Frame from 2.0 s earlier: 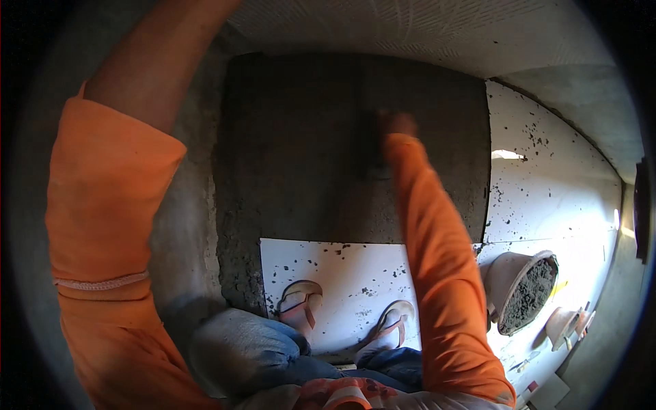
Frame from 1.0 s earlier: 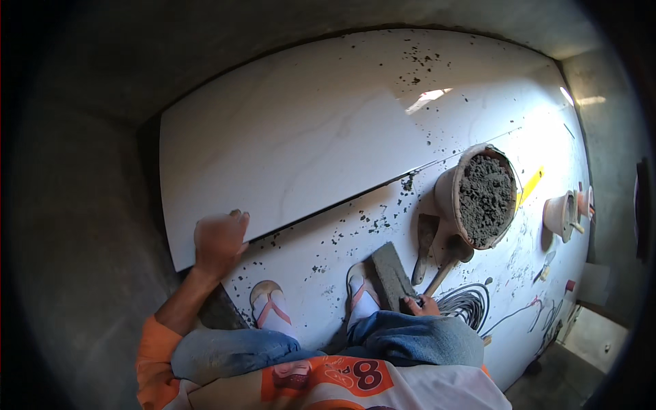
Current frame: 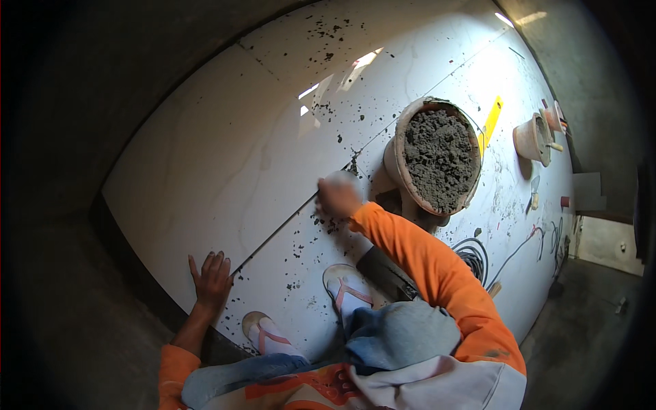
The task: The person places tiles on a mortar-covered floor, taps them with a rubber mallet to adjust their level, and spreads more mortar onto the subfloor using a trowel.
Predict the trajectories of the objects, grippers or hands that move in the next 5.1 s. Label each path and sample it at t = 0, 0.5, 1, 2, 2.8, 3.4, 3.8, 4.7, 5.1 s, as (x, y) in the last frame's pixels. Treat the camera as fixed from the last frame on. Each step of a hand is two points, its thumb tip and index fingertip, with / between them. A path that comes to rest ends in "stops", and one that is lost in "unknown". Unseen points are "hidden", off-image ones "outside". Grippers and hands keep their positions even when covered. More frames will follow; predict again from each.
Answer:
large white floor tile: (220, 164) (207, 172) (209, 171) (215, 172) stops
rubber mallet with wooden handle: (430, 221) (430, 221) hidden hidden hidden hidden (423, 235) (437, 227) (439, 238)
left hand: (230, 276)/(227, 262) (181, 276)/(167, 267) (153, 268)/(146, 273) (152, 135)/(135, 133) (164, 134)/(145, 125) (264, 201)/(248, 174) (291, 261)/(285, 231) (188, 113)/(169, 102) (183, 101)/(164, 98)
right hand: (321, 183)/(326, 200) (301, 157)/(313, 167) (317, 147)/(329, 142) (198, 109)/(208, 79) unknown

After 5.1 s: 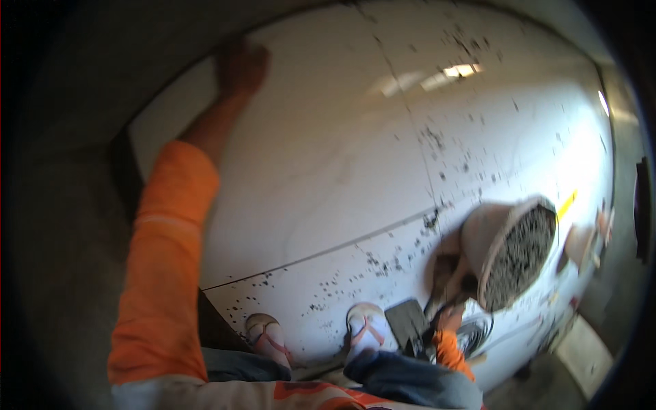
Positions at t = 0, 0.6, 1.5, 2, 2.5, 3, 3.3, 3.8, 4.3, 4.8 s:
rubber mallet with wooden handle: (461, 293) (458, 303) (478, 318) (519, 351) (423, 195) (320, 66) (305, 63) (312, 85) (323, 112) (302, 94)
left hand: (266, 48)/(243, 35) (250, 55)/(232, 40) (247, 66)/(228, 48) (386, 222)/(394, 188) (240, 116)/(225, 88) (258, 60)/(234, 42) (255, 60)/(235, 44) (255, 65)/(237, 48) (276, 85)/(264, 56) (277, 92)/(269, 64)
right hand: (450, 305)/(458, 306) (446, 309)/(456, 307) (464, 321)/(465, 324) (510, 344)/(502, 343) (427, 267)/(429, 271) (327, 158)/(343, 170) (315, 133)/(335, 142) (320, 130)/(338, 141) (328, 163)/(345, 167) (325, 139)/(339, 148)

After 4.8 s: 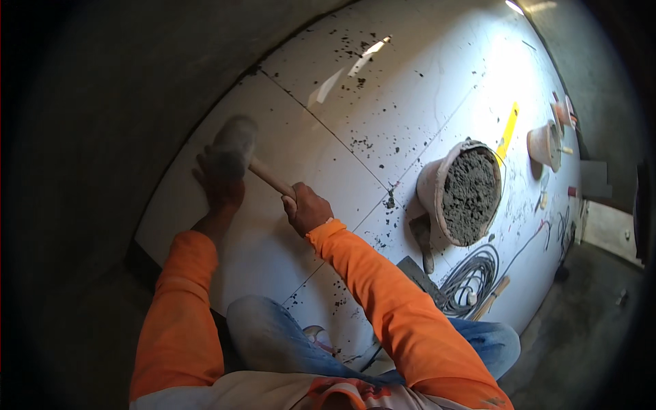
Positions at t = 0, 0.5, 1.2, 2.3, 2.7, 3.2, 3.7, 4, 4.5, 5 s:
rubber mallet with wooden handle: (254, 166) (288, 141) (395, 245) (333, 195) (254, 214) (257, 197) (243, 197) (225, 224) (233, 212) (221, 203)
left hand: (234, 165)/(218, 147) (231, 162)/(215, 144) (383, 194)/(385, 166) (202, 279)/(180, 281) (212, 283)/(189, 281) (214, 284)/(194, 280) (205, 271)/(184, 270) (183, 220)/(162, 209) (183, 204)/(163, 189) (191, 213)/(169, 202)
right hand: (284, 190)/(296, 189) (305, 188)/(316, 197) (386, 285)/(378, 285) (342, 234)/(351, 237) (285, 228)/(310, 229) (283, 217)/(303, 217) (267, 228)/(286, 223) (252, 249)/(270, 246) (255, 235)/(272, 236) (245, 229)/(263, 233)

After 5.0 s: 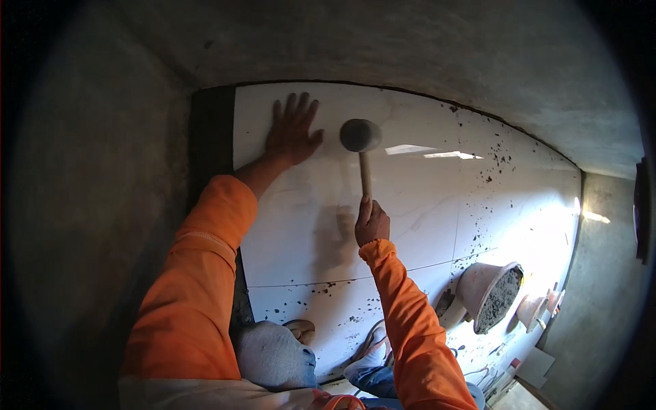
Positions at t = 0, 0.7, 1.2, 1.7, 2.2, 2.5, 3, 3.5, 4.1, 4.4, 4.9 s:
rubber mallet with wooden handle: (363, 157) (356, 160) (360, 155) (398, 185) (397, 172) (401, 180) (443, 196) (434, 168) (423, 261) (426, 204) (431, 188)
left hand: (322, 135)/(315, 105) (343, 224)/(342, 193) (321, 204)/(307, 176) (266, 169)/(242, 153) (258, 186)/(241, 172) (258, 212)/(239, 196) (261, 217)/(241, 201) (321, 147)/(309, 120) (400, 153)/(399, 124) unknown
right hand: (366, 195)/(364, 211) (366, 191)/(362, 214) (367, 196)/(365, 216) (398, 219)/(388, 233) (393, 210)/(384, 224) (402, 215)/(394, 227) (439, 224)/(428, 236) (434, 201)/(428, 211) (426, 294)/(425, 298) (428, 242)/(429, 249) (429, 225)/(429, 232)

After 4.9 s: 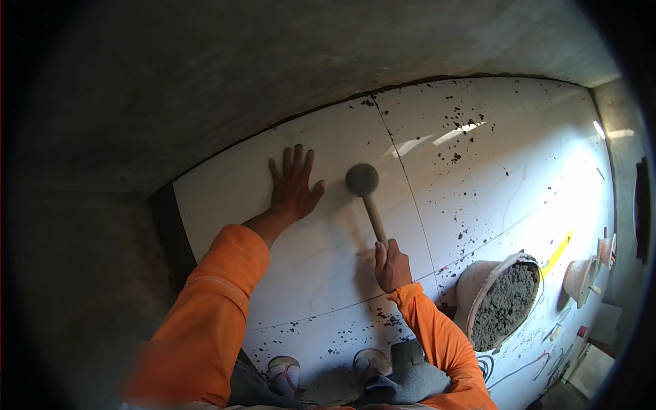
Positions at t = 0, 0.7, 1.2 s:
rubber mallet with wooden handle: (369, 202) (351, 220) (392, 286)
left hand: (320, 180)/(308, 150) (315, 156)/(303, 129) (351, 155)/(347, 127)
right hand: (376, 244)/(385, 250) (373, 260)/(382, 265) (404, 320)/(404, 322)

